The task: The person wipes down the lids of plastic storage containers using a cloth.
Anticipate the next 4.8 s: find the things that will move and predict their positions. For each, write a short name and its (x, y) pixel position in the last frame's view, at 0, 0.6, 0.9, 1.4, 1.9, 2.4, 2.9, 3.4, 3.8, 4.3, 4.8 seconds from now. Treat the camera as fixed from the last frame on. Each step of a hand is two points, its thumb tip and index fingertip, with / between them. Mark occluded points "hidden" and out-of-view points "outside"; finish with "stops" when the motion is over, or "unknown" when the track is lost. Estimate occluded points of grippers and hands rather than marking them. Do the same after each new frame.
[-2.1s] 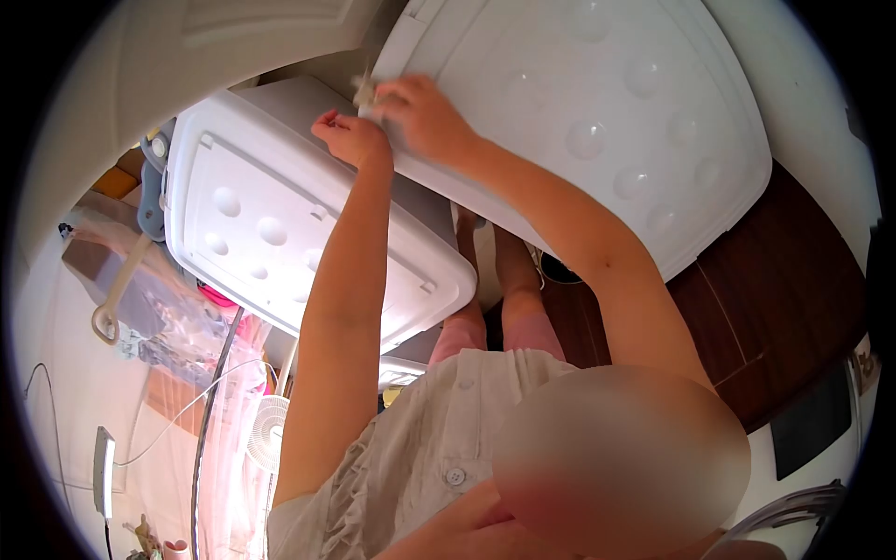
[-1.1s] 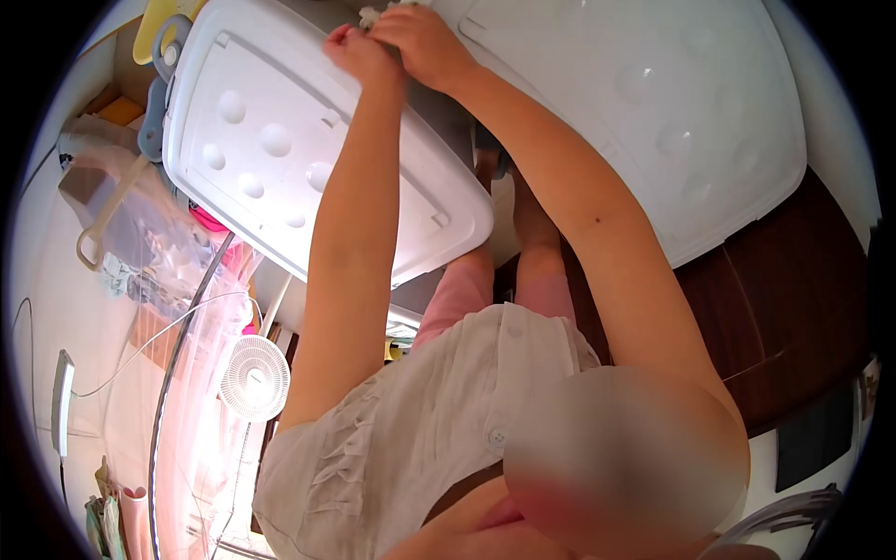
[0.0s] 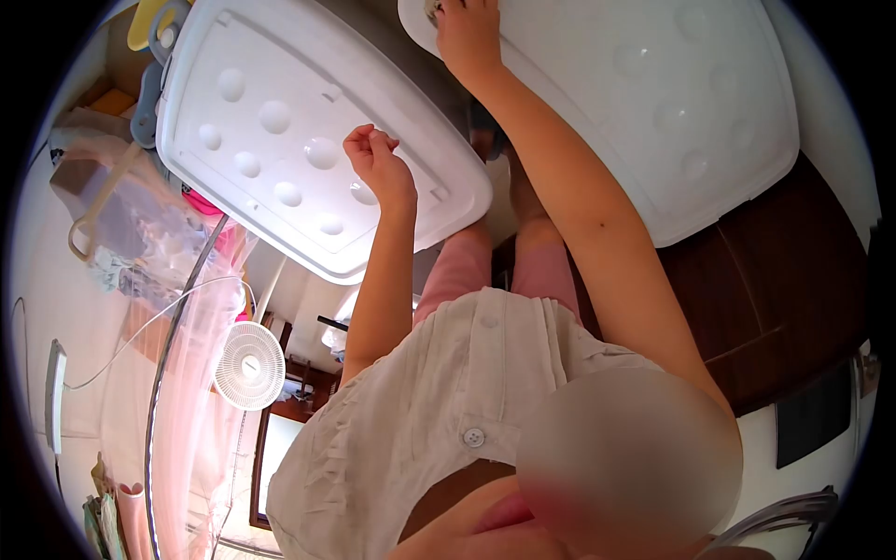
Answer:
small crumpled beige cloth: (431, 8) (585, 141) (402, 14) (570, 154) (665, 255) (661, 237) (692, 225) (720, 214) (741, 199) (737, 197) (792, 250)
left hand: (374, 132)/(370, 128) (374, 130)/(369, 124) (386, 142)/(379, 134) (441, 96)/(431, 85) (545, 77)/(539, 66) (656, 99)/(659, 99) (633, 93)/(649, 99) stops
right hand: (445, 9)/outside (588, 143)/(574, 129) (426, 32)/(408, 20) (575, 172)/(571, 163) (662, 263)/(670, 255) (655, 244)/(663, 240) (735, 202)/(741, 201) (716, 219)/(724, 215) (736, 210)/(744, 208) (732, 209)/(743, 206) (791, 259)/(797, 260)

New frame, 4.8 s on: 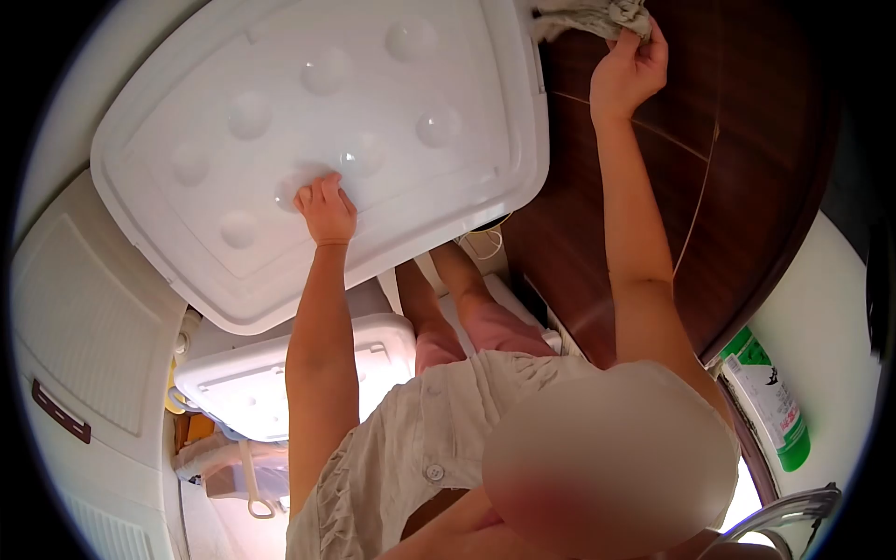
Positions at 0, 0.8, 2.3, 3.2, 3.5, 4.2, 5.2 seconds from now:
small crumpled beige cloth: (605, 17) outside (516, 6) (580, 284) (761, 318) (767, 308) (767, 308)
frayed off-white cloth with a trailing strand: (707, 374) (707, 374) (707, 374) (707, 374) (703, 380) (693, 395) (468, 224)
left hand: (335, 190)/(338, 177) (336, 189)/(338, 175) (338, 190)/(340, 176) (303, 310)/(299, 307) (334, 362)/(329, 361) (316, 307)/(308, 297) (308, 317)/(309, 311)
right hand: (617, 28)/(628, 12) outside (515, 41)/(503, 9) (629, 348)/(627, 318) (772, 402)/(766, 376) (702, 399)/(705, 385) (564, 202)/(515, 154)

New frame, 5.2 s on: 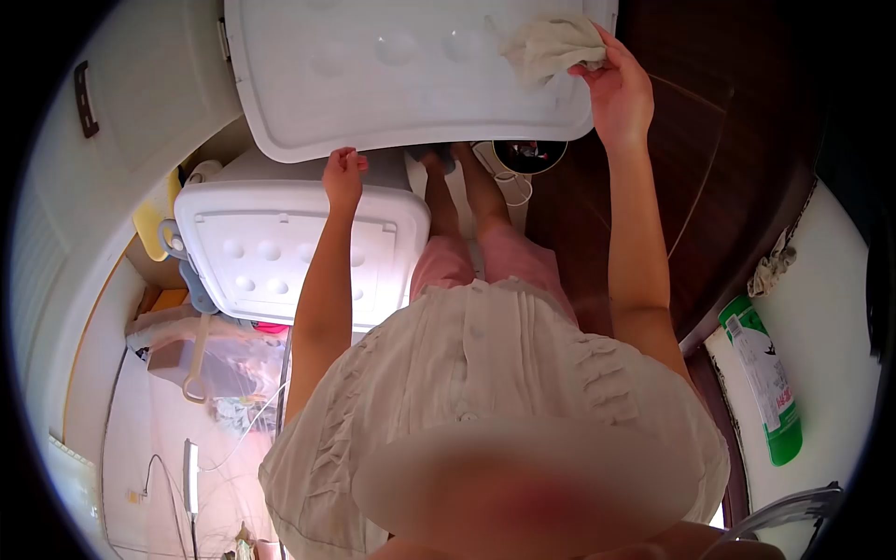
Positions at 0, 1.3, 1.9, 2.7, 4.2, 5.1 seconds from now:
frayed off-white cloth with a trailing strand: (553, 49) outside (620, 29) (606, 11) outside hidden
left hand: (352, 152)/(354, 151) (419, 53)/(427, 43) stops
right hand: (618, 49)/(592, 24) outside (613, 38)/(625, 28) (609, 17)/(624, 11) outside outside

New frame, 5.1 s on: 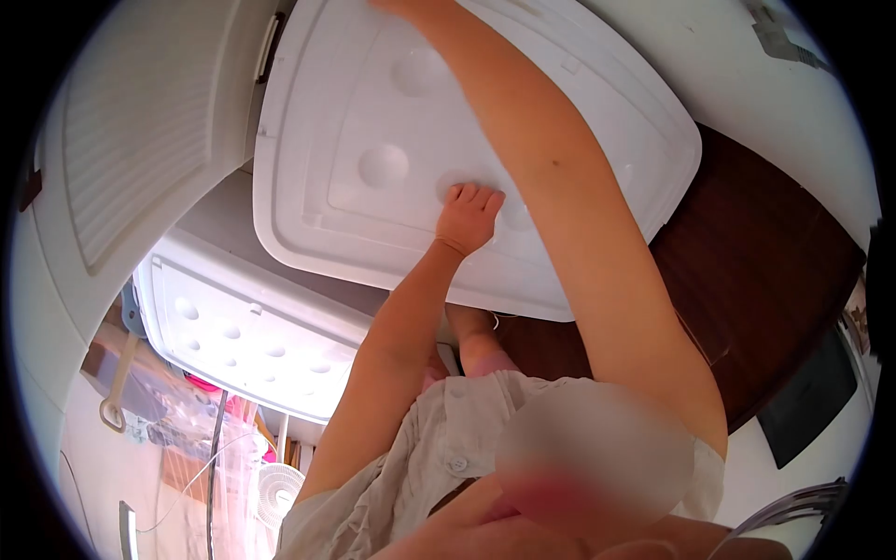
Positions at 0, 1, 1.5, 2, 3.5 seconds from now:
frayed off-white cloth with a trailing strand: hidden hidden hidden (253, 130) (245, 208)
right hand: outside (298, 13)/outside (293, 25)/outside (258, 147)/(241, 128) (254, 212)/(253, 204)

